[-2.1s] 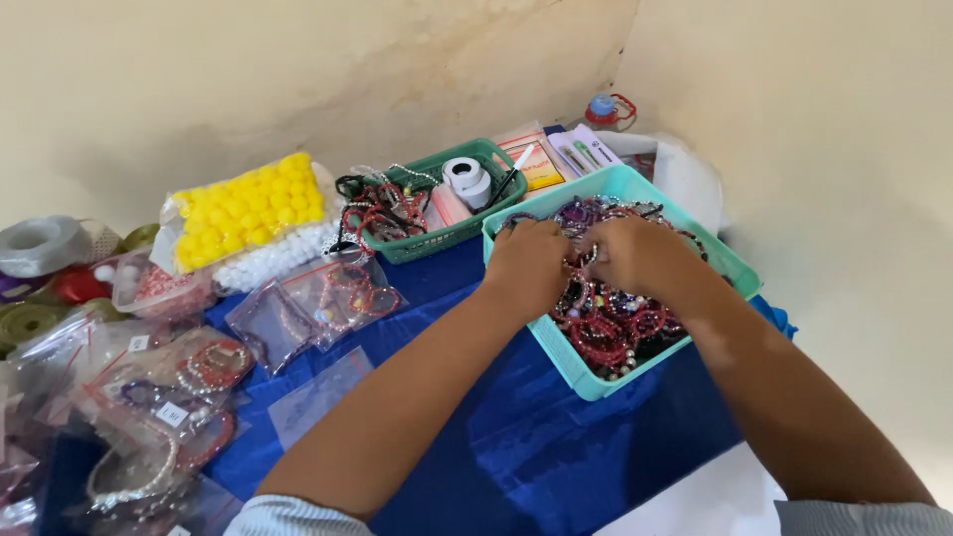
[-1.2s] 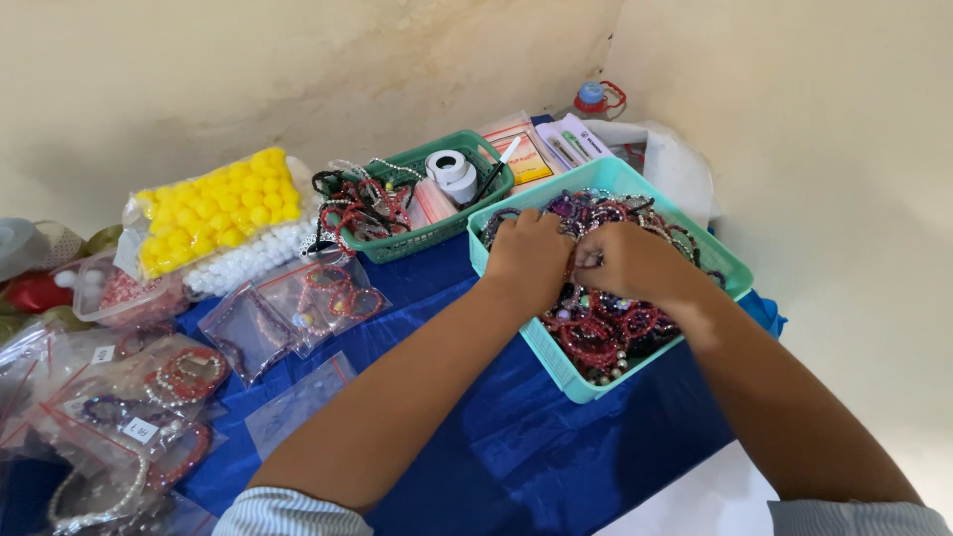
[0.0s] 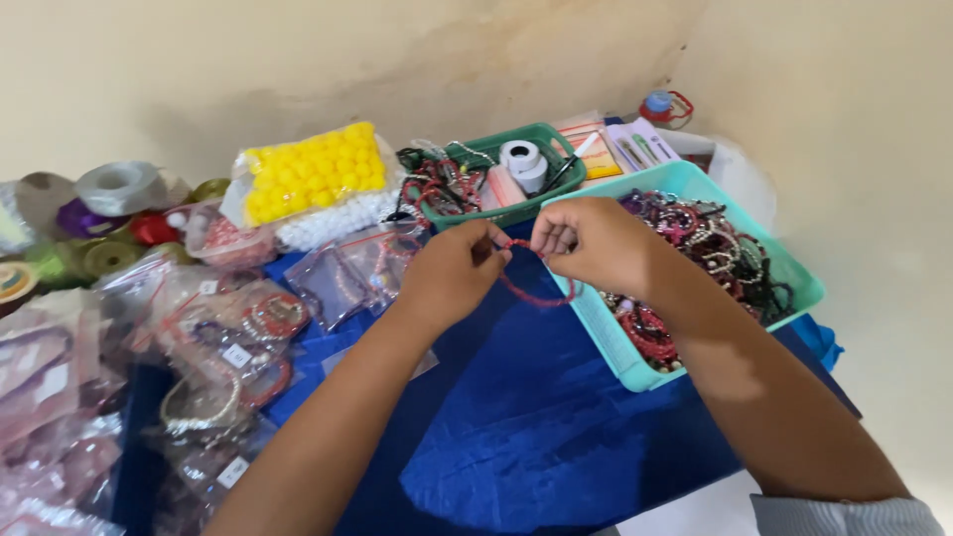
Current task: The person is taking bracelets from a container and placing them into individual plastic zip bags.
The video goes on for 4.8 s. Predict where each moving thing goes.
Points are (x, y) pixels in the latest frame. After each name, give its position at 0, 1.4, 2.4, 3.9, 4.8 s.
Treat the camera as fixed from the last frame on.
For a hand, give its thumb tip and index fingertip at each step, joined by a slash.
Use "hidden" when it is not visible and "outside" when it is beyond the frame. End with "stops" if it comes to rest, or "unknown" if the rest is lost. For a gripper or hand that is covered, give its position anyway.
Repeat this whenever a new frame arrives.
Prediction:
red beaded bracelet: (538, 272) (430, 328) (421, 296) stops
clear plastic zip bag: (380, 366) (380, 366) (375, 328) (389, 326) (379, 320)
left hand: (507, 258)/(498, 249) (392, 320)/(396, 304) (391, 313)/(392, 290) (439, 357)/(414, 291) (426, 333)/(393, 282)
right hand: (546, 263)/(538, 255) (435, 303)/(431, 293) (426, 307)/(424, 289) (427, 305)/(426, 296) (423, 320)/(419, 315)

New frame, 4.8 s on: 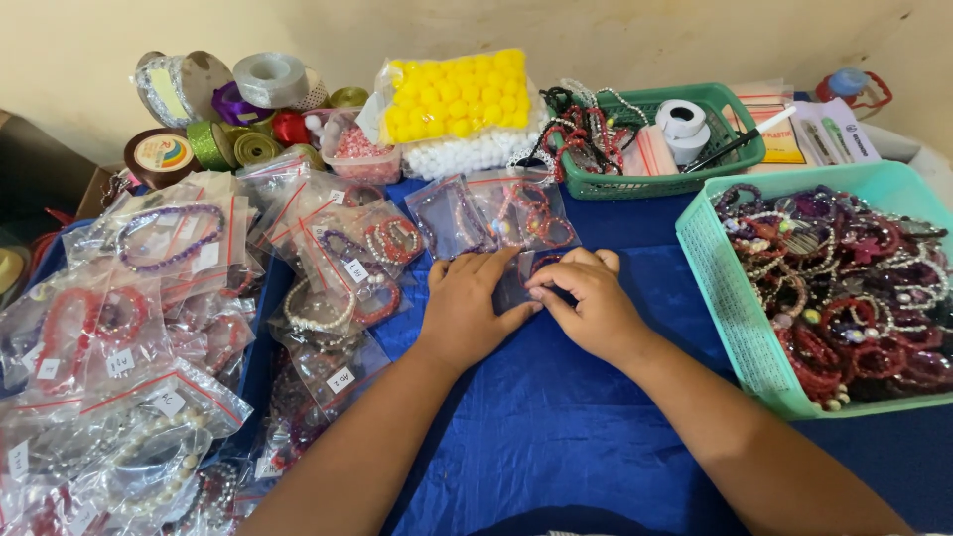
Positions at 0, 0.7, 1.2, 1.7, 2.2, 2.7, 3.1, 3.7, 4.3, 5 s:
red beaded bracelet: (545, 266) (567, 271) (560, 272) (549, 286) (542, 264) (542, 278) (539, 287) (534, 295) (534, 306) (541, 315)
clear plastic zip bag: (508, 289) (501, 283) (503, 285) (516, 297) (518, 321) (525, 330) (527, 320) (531, 312) (532, 315) (543, 318)
left hand: (539, 310)/(515, 248) (522, 315)/(503, 248) (524, 316)/(506, 251) (541, 327)/(520, 267) (526, 294)/(512, 264) (529, 289)/(530, 272) (532, 294)/(526, 244) (519, 279)/(513, 253) (514, 273)/(522, 260) (521, 277)/(524, 277)
right hand: (536, 295)/(534, 289) (570, 296)/(581, 264) (572, 288)/(579, 281) (554, 291)/(549, 279) (559, 253)/(562, 222) (562, 247)/(560, 232) (562, 253)/(555, 241) (551, 265)/(541, 249) (550, 268)/(537, 261) (549, 273)/(540, 264)

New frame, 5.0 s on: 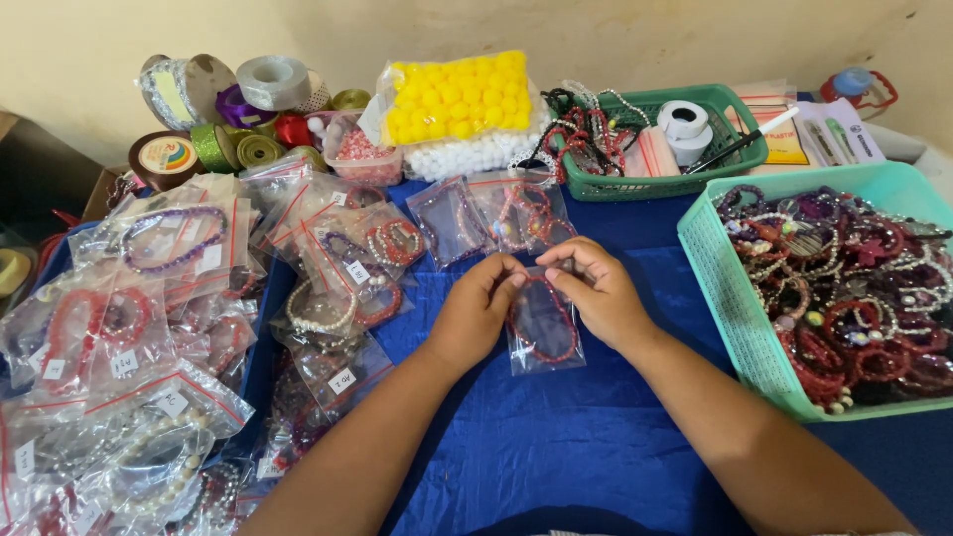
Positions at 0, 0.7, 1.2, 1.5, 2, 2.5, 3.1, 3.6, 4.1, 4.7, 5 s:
red beaded bracelet: (542, 317) (538, 315) (535, 317) (527, 322) (523, 327) (525, 327) (549, 323) (557, 327) (546, 323) (535, 327) (533, 327)
clear plastic zip bag: (543, 320) (538, 309) (534, 309) (527, 315) (523, 321) (525, 319) (549, 315) (557, 320) (544, 315) (535, 318) (533, 318)
left hand: (522, 279)/(524, 279) (515, 276)/(502, 242) (515, 276)/(498, 245) (518, 277)/(513, 258) (526, 275)/(530, 273) (528, 277)/(533, 275) (519, 273)/(522, 274) (528, 279)/(529, 280) (516, 274)/(518, 272) (528, 281)/(529, 277) (526, 280)/(528, 279)
right hand: (550, 275)/(541, 265) (543, 279)/(547, 245) (546, 275)/(550, 240) (555, 265)/(562, 236) (548, 276)/(556, 240) (549, 276)/(561, 248) (550, 274)/(565, 229) stops

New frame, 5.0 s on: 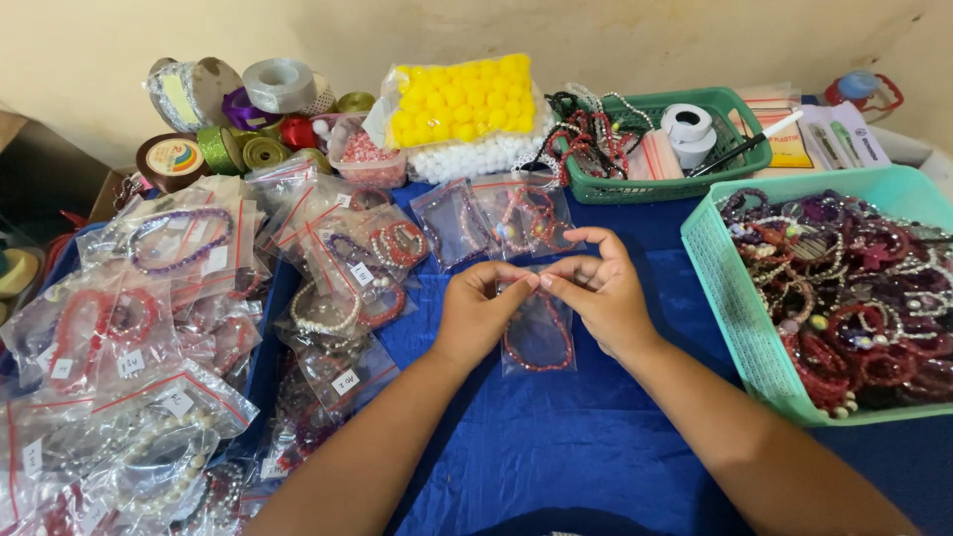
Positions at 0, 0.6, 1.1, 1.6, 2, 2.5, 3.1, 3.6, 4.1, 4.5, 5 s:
red beaded bracelet: (538, 329) (531, 332) (543, 329) (550, 328) (538, 319) (539, 287) (505, 235) (491, 239) stops
clear plastic zip bag: (538, 320) (531, 325) (543, 322) (550, 320) (538, 308) (537, 277) (504, 233) (492, 236) stops
left hand: (531, 282)/(532, 281) (532, 284)/(535, 279) (534, 282)/(534, 280) (528, 280)/(532, 280) (512, 265)/(525, 268) (525, 282)/(523, 264) (492, 254)/(462, 211) (468, 274)/(467, 231) (484, 277)/(480, 247) (530, 283)/(528, 259) (623, 192)/(626, 175)
right hand: (550, 278)/(567, 237) (552, 281)/(567, 240) (554, 281)/(565, 239) (551, 279)/(564, 238) (561, 264)/(564, 226) (567, 261)/(576, 232) (538, 249)/(536, 236) (516, 241)/(515, 228) (513, 241)/(514, 227) (549, 224)/(554, 214) (654, 176)/(660, 172)

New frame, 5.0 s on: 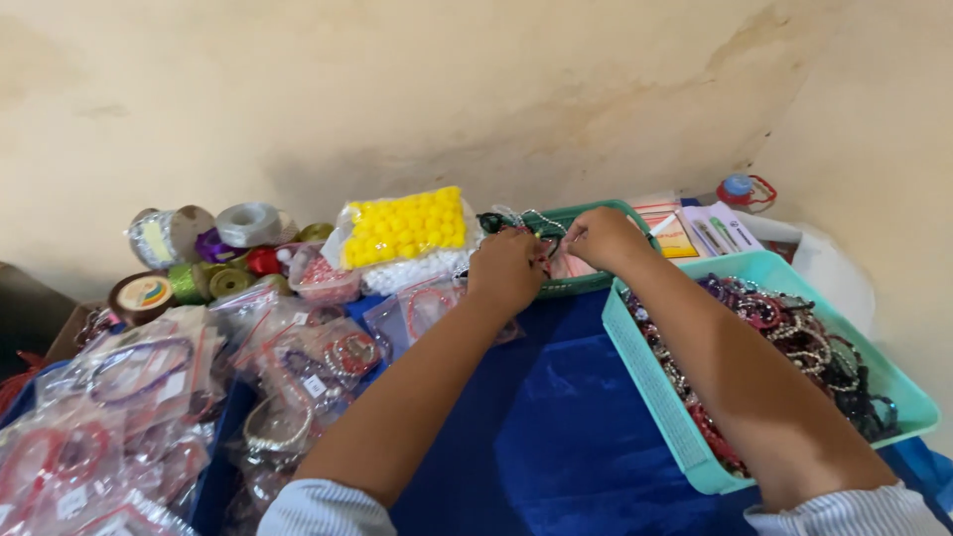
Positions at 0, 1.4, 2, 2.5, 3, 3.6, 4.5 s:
clear plastic zip bag: hidden hidden (571, 252) (547, 250) (504, 288) (477, 370) (480, 366)
left hand: (537, 266)/(537, 252) (572, 264)/(572, 243) (556, 246)/(555, 241) (533, 262)/(533, 259) (489, 310)/(490, 304) (463, 396)/(463, 395) (465, 394)/(458, 389)
right hand: (567, 249)/(572, 246) (577, 252)/(585, 254) (571, 248)/(580, 246) (558, 261)/(558, 255) (525, 300)/(523, 297) (491, 400)/(489, 393) (493, 398)/(492, 390)

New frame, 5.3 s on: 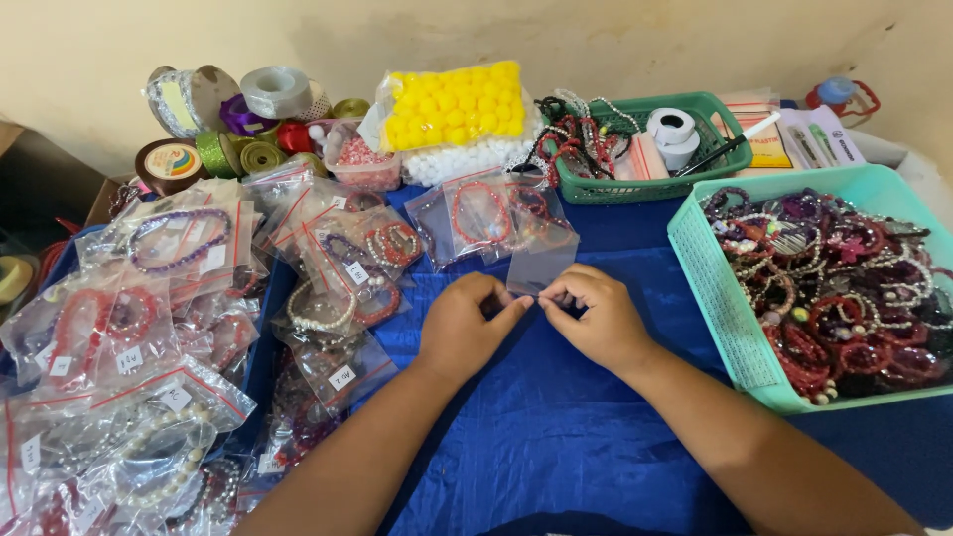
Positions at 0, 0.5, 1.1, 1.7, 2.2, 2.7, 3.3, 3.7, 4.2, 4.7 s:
clear plastic zip bag: (539, 270) (540, 270) (546, 270) (537, 286) (532, 286) (520, 290) (523, 300) stops
left hand: (526, 305)/(502, 310) (521, 305)/(522, 299) (522, 309)/(518, 304) (518, 308)/(509, 261) (521, 300)/(494, 288) (500, 283)/(504, 272) (518, 292)/(504, 254) (513, 291)/(508, 293) (540, 318)/(526, 294) (522, 305)/(516, 296)
right hand: (543, 304)/(548, 299) (532, 311)/(537, 299) (536, 307)/(535, 294) (548, 297)/(542, 279) (562, 278)/(565, 265) (558, 280)/(553, 272) (550, 299)/(543, 258) (549, 289)/(540, 275) (543, 296)/(560, 275) (540, 299)/(549, 281)

